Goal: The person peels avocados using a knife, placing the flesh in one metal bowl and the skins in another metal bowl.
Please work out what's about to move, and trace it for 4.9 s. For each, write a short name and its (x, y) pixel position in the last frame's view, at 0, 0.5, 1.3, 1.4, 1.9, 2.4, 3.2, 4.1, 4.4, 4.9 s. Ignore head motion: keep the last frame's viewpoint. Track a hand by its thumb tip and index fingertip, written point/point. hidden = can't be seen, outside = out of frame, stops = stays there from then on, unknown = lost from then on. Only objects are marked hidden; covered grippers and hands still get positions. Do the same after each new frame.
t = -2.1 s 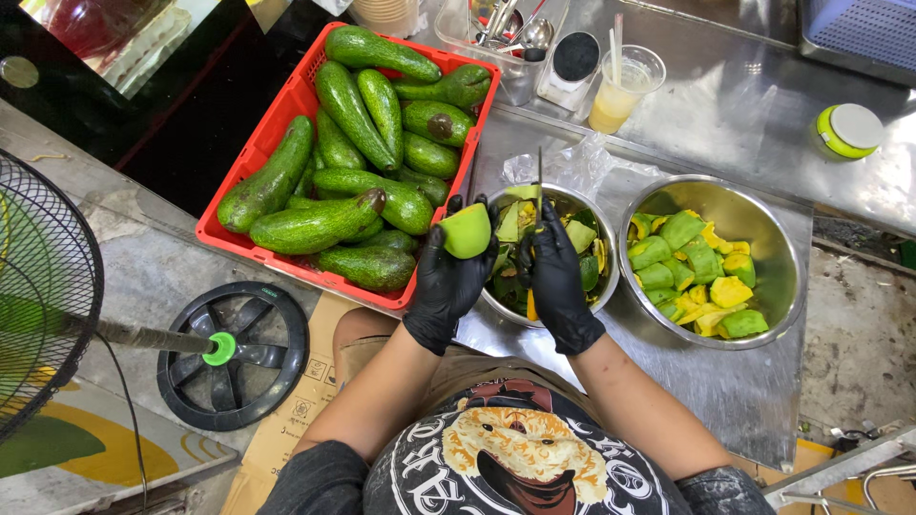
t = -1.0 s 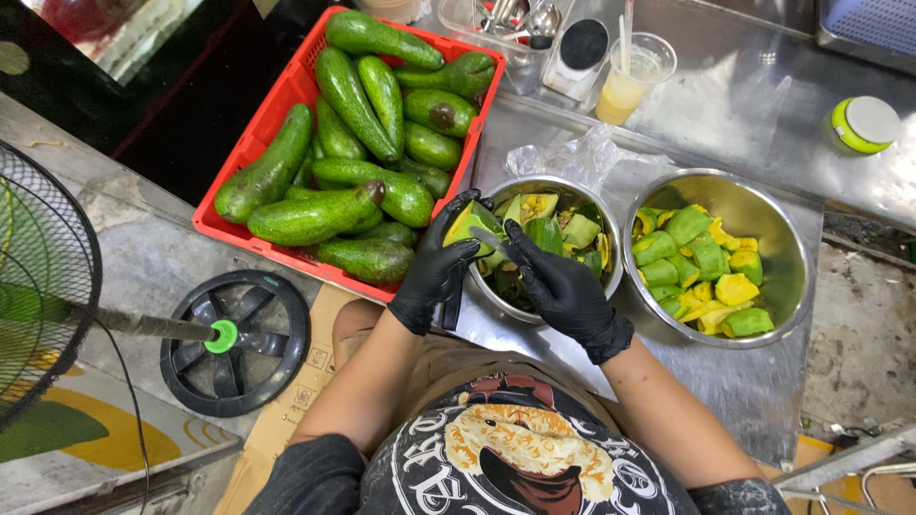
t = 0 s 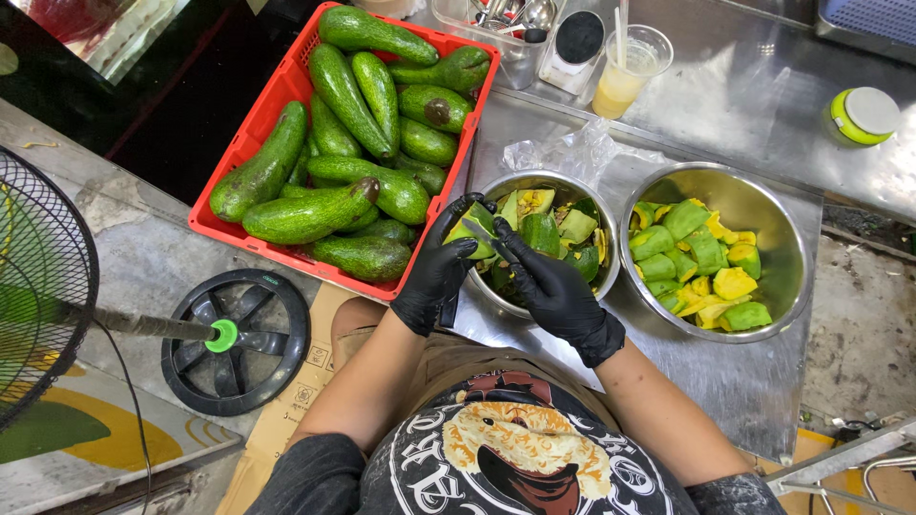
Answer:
knife with yellow handle: (495, 240) (493, 239) (576, 218) (562, 237) (534, 318) (609, 275) (589, 304) (573, 278) (567, 267) (569, 264)
rounded avocado half with hollow center: (469, 233) (470, 232) (459, 224) (472, 233) (682, 204) (671, 199) stops
avocado section with protruding pit: (538, 233) (538, 233) (538, 233) (538, 233) (538, 233) (538, 233) (537, 213) (510, 204) (517, 210) (526, 219)
left hand: (468, 244)/(475, 200) (471, 245)/(476, 201) (465, 234)/(453, 187) (489, 253)/(459, 188) (669, 231)/(696, 170) (529, 205)/(530, 193) (537, 239)/(546, 192) (498, 203)/(521, 179) (503, 210)/(525, 188) (522, 230)/(538, 199)
right hand: (507, 273)/(500, 227) (506, 269)/(501, 228) (576, 223)/(559, 210) (572, 217)/(552, 213) (519, 243)/(504, 235) (612, 266)/(586, 248) (598, 298)/(574, 280) (577, 312)/(585, 267) (576, 298)/(585, 256) (576, 293)/(578, 250)

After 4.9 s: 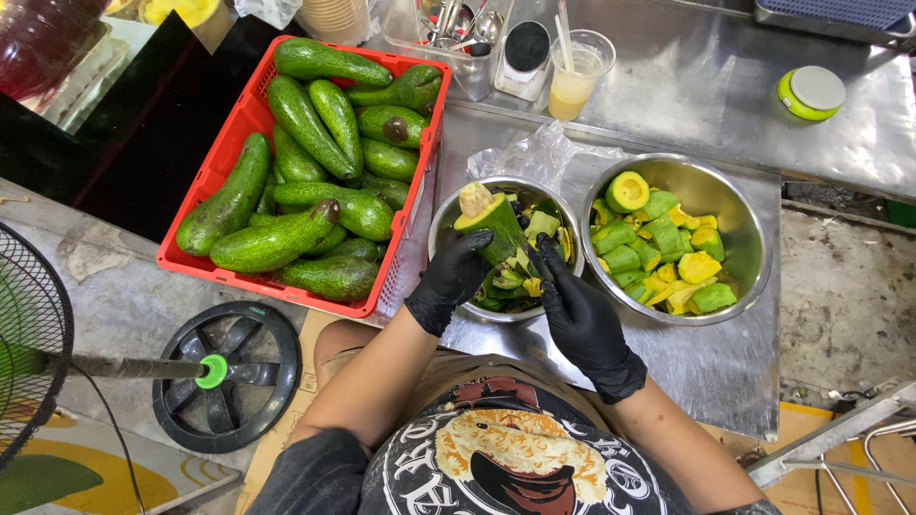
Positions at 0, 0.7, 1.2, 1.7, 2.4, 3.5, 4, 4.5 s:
knife with yellow handle: (535, 263) (537, 253) (557, 246) (577, 219) (530, 287) (677, 266) (606, 284) (656, 266)
avocado section with protruding pit: (490, 225) (491, 237) (489, 243) (485, 246) (472, 237) (574, 201) (595, 218) (595, 205)
wide sheet of avocado peel: hidden hidden (528, 223) (537, 198) (508, 269) stops
left hand: (487, 235)/(501, 203) (460, 236)/(493, 221) (483, 232)/(512, 220) (463, 230)/(494, 225) (469, 245)/(466, 209) (546, 178)/(594, 178) (596, 222)/(591, 189) (571, 203)/(592, 196)
right hand: (545, 292)/(543, 250) (545, 266)/(540, 231) (569, 251)/(550, 220) (591, 216)/(576, 232) (535, 272)/(522, 235) (697, 251)/(676, 229) (611, 263)/(618, 232) (674, 258)/(681, 234)

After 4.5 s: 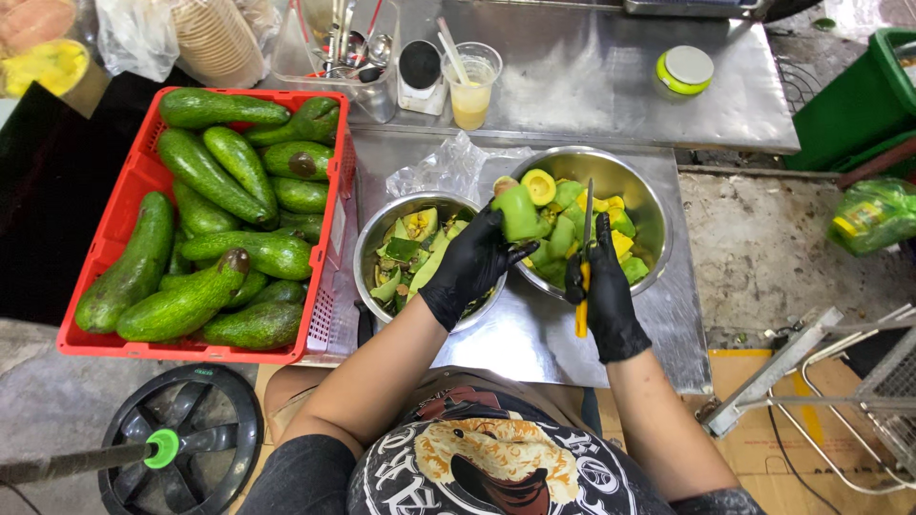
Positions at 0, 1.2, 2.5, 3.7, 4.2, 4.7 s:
knife with yellow handle: (585, 257) (566, 253) (645, 252) (606, 301) (568, 312) (594, 335)
avocado section with protruding pit: (517, 210) (557, 220) hidden hidden hidden hidden
long curved green avocado: (259, 250) (259, 250) (259, 250) (259, 250) (259, 250) (305, 267)
left hand: (492, 213)/(513, 202) (554, 223)/(556, 198) (484, 216)/(475, 194) (314, 275)/(290, 220) (228, 334)/(223, 278) (287, 274)/(297, 244)
right hand: (598, 248)/(602, 223) (569, 255)/(570, 212) (641, 241)/(629, 216) (595, 299)/(589, 263) (561, 310)/(551, 288) (585, 339)/(578, 322)

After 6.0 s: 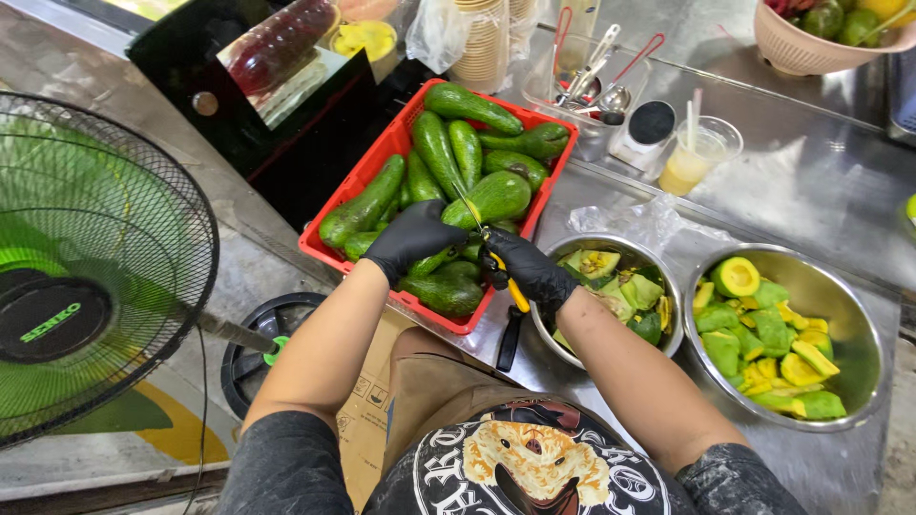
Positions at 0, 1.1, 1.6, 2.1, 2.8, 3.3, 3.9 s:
knife with yellow handle: (490, 243) (691, 317) (634, 307) (612, 318) (590, 339) (578, 325) (589, 319)
long curved green avocado: (469, 212) (525, 247) (517, 259) (539, 270) (564, 285) (567, 280) (554, 264)
left hand: (468, 237)/(459, 221) (502, 234)/(513, 225) (497, 245)/(506, 236) (520, 241)/(554, 243) (562, 318)/(566, 284) (564, 314)/(561, 293) (542, 272)/(546, 251)
right hand: (488, 233)/(484, 245) (711, 294)/(652, 297) (613, 298)/(604, 315) (615, 302)/(601, 272) (588, 324)/(574, 300) (581, 313)/(570, 303) (593, 305)/(589, 272)

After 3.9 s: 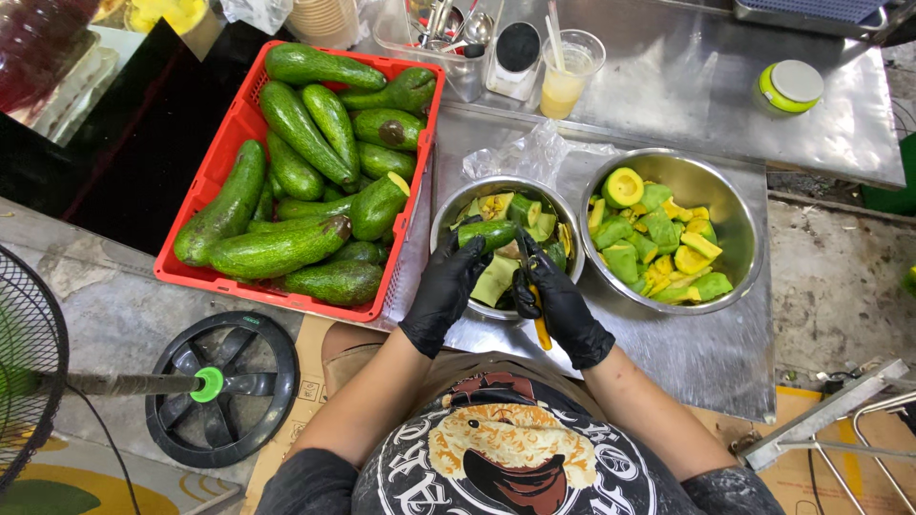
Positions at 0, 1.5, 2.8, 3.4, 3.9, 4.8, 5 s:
knife with yellow handle: (531, 283) (543, 292) (516, 266) (511, 258) (523, 262) (541, 264) (562, 254)
long curved green avocado: (485, 236) (470, 226) (466, 222) (478, 229) (482, 239) (469, 238) (459, 237)
left hand: (476, 246)/(474, 223) (472, 244)/(466, 204) (465, 233)/(468, 206) (484, 245)/(479, 213) (472, 247)/(483, 219) (472, 243)/(477, 218) (466, 250)/(468, 214)
right hand: (532, 269)/(522, 236) (539, 272)/(510, 246) (523, 293)/(526, 242) (513, 281)/(510, 237) (522, 260)/(515, 228) (548, 251)/(533, 240) (574, 239)/(551, 231)

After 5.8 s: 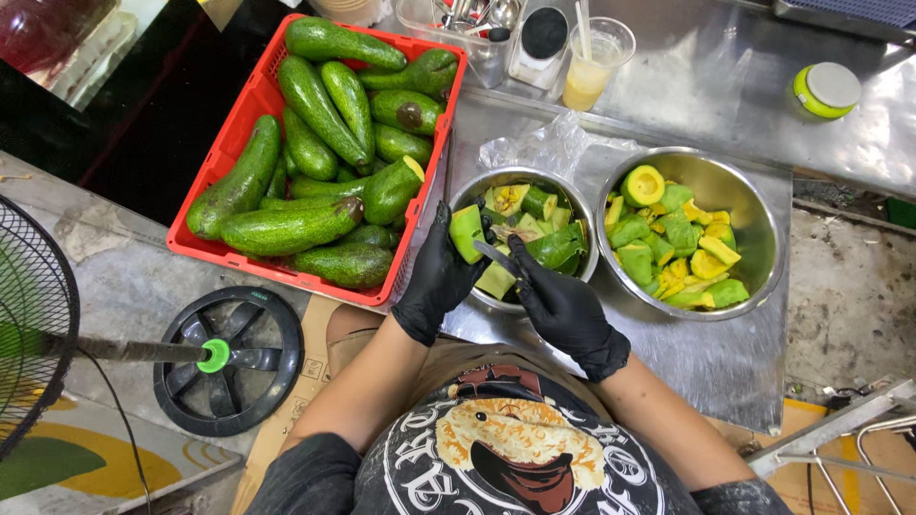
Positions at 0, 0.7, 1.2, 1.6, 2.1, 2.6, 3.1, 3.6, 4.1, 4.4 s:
knife with yellow handle: (505, 263) (509, 260) (507, 268) (508, 263) (504, 263) (524, 262) (547, 281) (559, 292) (584, 300) (578, 301)
long curved green avocado: (467, 233) (477, 239) (475, 237) (482, 231) (481, 234) (506, 223) (692, 258) stops
small unpeeled avocado piece: (538, 202) (538, 202) (538, 202) (538, 202) (538, 202) (538, 202) (534, 204) (530, 206) (532, 196) (516, 201)
left hand: (440, 210)/(478, 205) (451, 215)/(483, 209) (450, 217)/(480, 209) (451, 216)/(479, 207) (451, 220)/(480, 205) (464, 207)/(485, 197) (646, 193)/(645, 184) (502, 213)/(509, 201) (519, 215)/(529, 188) (525, 231)/(524, 185)
right hand: (519, 289)/(515, 240) (515, 285)/(509, 245) (517, 294)/(511, 248) (511, 285)/(508, 241) (512, 292)/(509, 247) (531, 290)/(536, 249) (560, 306)/(560, 283) (571, 316)/(570, 298) (578, 311)/(578, 286) (586, 292)/(566, 263)

